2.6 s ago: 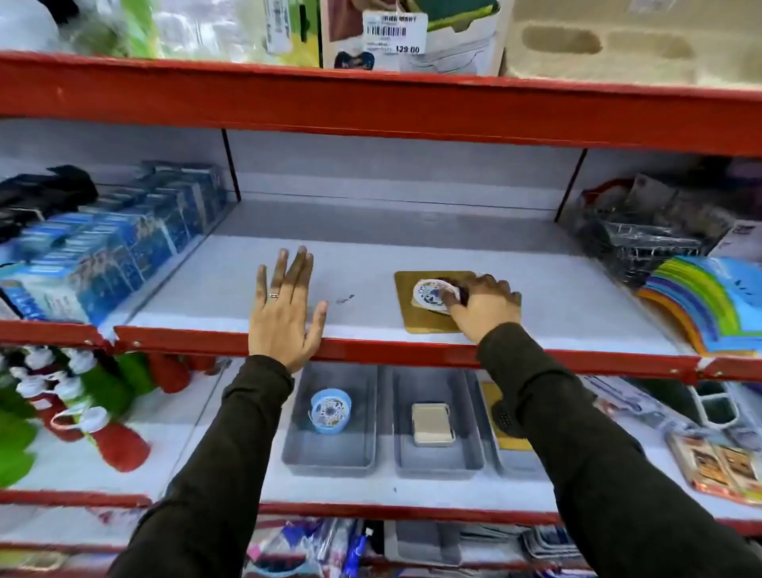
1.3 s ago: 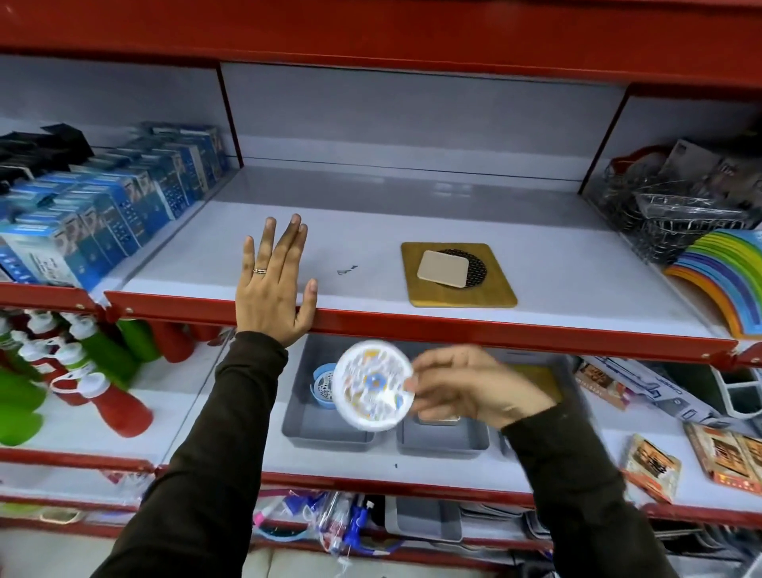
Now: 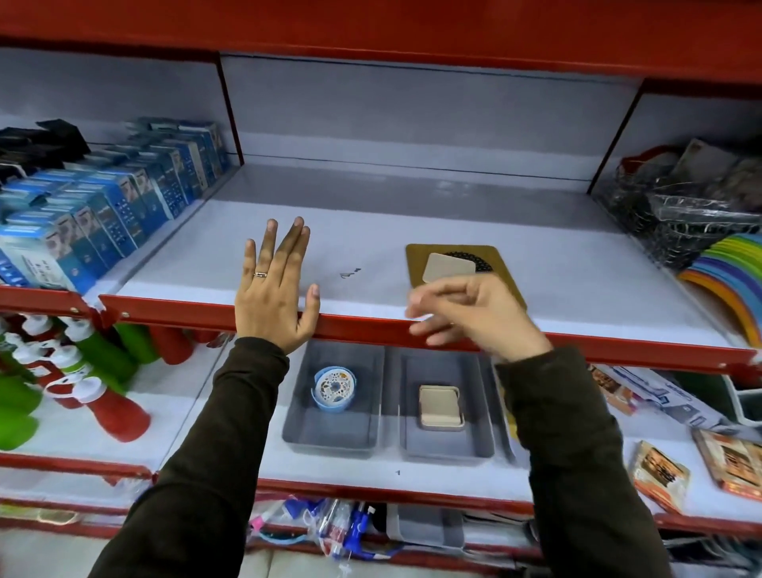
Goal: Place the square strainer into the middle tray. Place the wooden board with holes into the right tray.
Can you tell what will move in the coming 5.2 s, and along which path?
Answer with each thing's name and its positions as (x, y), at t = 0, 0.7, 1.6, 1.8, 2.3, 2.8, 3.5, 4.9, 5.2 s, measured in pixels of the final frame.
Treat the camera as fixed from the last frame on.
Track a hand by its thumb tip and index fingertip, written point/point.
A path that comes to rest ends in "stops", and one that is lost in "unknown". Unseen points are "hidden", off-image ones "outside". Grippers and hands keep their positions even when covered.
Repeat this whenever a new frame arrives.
beige square strainer: (448, 267) (453, 265) (457, 309) (461, 325) (454, 410) (442, 405) stops
wooden board with black perforated center: (464, 269) (464, 269) (464, 269) (464, 269) (464, 269) (464, 269) (467, 275) (549, 410) (544, 408)
left hand: (312, 284)/(300, 229) (311, 284)/(298, 228) (308, 285)/(297, 229) (308, 286)/(297, 230) (309, 285)/(297, 228) (317, 285)/(311, 236) (433, 252)/(433, 264) (521, 428)/(517, 419) (519, 420)/(513, 412)
right hand: (416, 304)/(408, 302) (473, 256)/(479, 248) (492, 338)/(481, 327) (496, 361)/(481, 350) (467, 426)/(469, 422) (465, 408)/(465, 411) (514, 288)/(523, 297) (602, 440)/(605, 437) (597, 432)/(599, 433)

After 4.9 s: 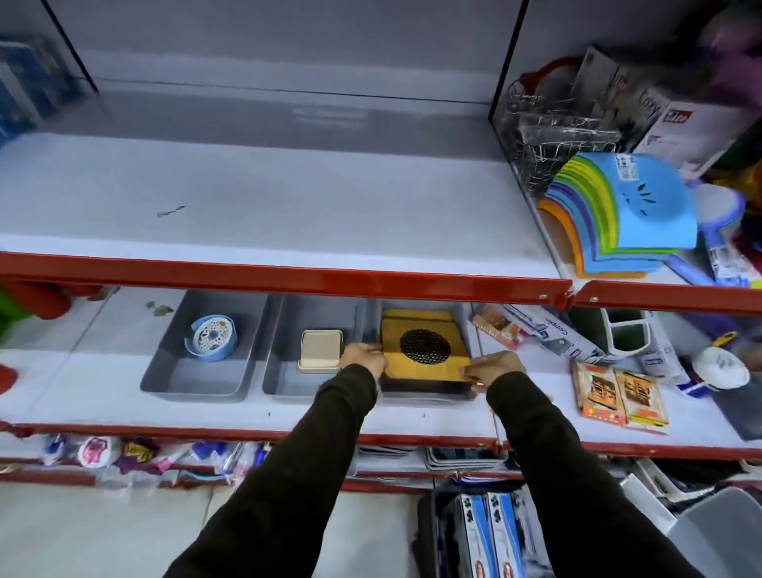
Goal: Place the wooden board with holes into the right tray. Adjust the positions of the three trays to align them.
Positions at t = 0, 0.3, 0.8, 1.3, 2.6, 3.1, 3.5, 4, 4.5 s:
round white patterned strainer: (213, 334) (213, 334) (213, 334) (213, 334) (227, 333) (222, 321) (218, 333) stops
round blue container: (212, 340) (212, 340) (212, 340) (212, 340) (227, 336) (219, 322) (217, 335) stops
gray plastic tray: (208, 346) (208, 346) (208, 346) (189, 348) (206, 348) stops
left hand: (382, 367)/(385, 358) (379, 359)/(380, 352) (378, 353)/(375, 341) (241, 358)/(244, 341) (181, 331)/(197, 339) (203, 320)/(207, 320) (293, 337)/(310, 350) (293, 322)/(311, 336) (292, 318)/(309, 333)
right hand: (458, 375)/(465, 372) (455, 367)/(460, 368) (438, 362)/(449, 356) (294, 358)/(304, 343) (216, 339)/(225, 331) (236, 327)/(244, 309) (316, 364)/(324, 353) (326, 351)/(326, 343) (336, 337)/(337, 344)

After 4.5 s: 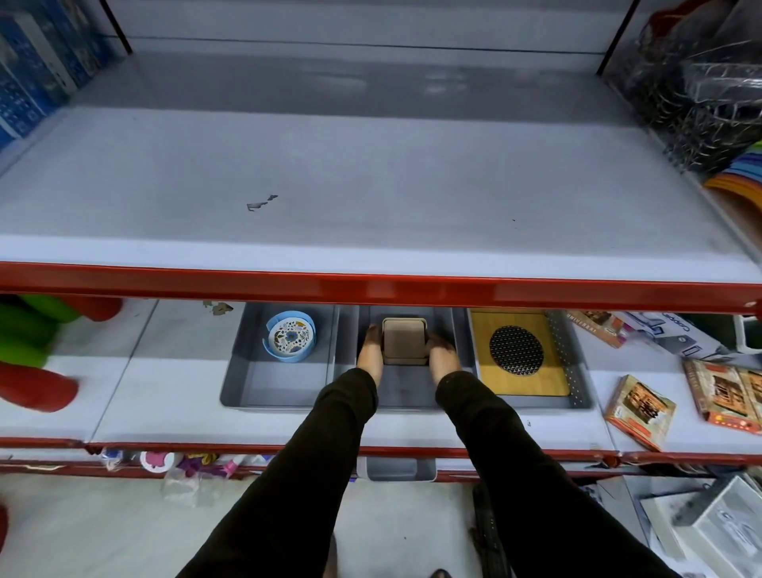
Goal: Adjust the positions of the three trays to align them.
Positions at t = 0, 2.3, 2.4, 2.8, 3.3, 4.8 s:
beige square strainer: (404, 338) (427, 353) stops
wooden board with black perforated center: (517, 350) (529, 349) (529, 350) (524, 341) (531, 337) (532, 385)
gray plastic tray: (406, 359) (406, 359) (406, 359) (406, 359) (406, 359) (424, 371)
beige square holder: (404, 343) (427, 359) stops
left hand: (381, 320)/(391, 333) (487, 349)/(499, 367) (484, 350)/(501, 367) (476, 355)/(489, 372) (492, 349)/(508, 363) (328, 402)/(308, 383)
right hand: (428, 339)/(424, 346) (545, 347)/(566, 353) (566, 356)/(558, 374) (552, 356)/(536, 366) (563, 365)/(545, 369) (425, 436)/(421, 419)

